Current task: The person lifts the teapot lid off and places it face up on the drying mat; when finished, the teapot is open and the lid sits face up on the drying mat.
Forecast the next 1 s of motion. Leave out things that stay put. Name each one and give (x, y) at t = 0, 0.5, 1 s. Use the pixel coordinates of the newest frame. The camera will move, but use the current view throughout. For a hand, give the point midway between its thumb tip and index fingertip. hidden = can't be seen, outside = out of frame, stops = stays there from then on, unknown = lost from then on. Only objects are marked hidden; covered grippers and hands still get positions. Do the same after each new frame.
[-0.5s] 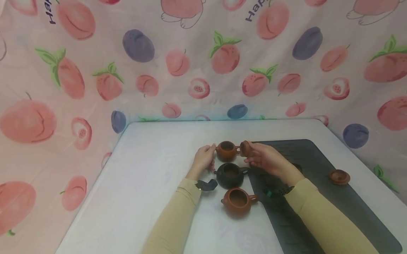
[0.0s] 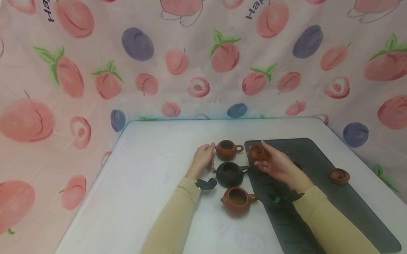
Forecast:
small brown clay teapot lid: (257, 153) (266, 161) (268, 166)
right hand: (258, 146) (260, 160) (263, 166)

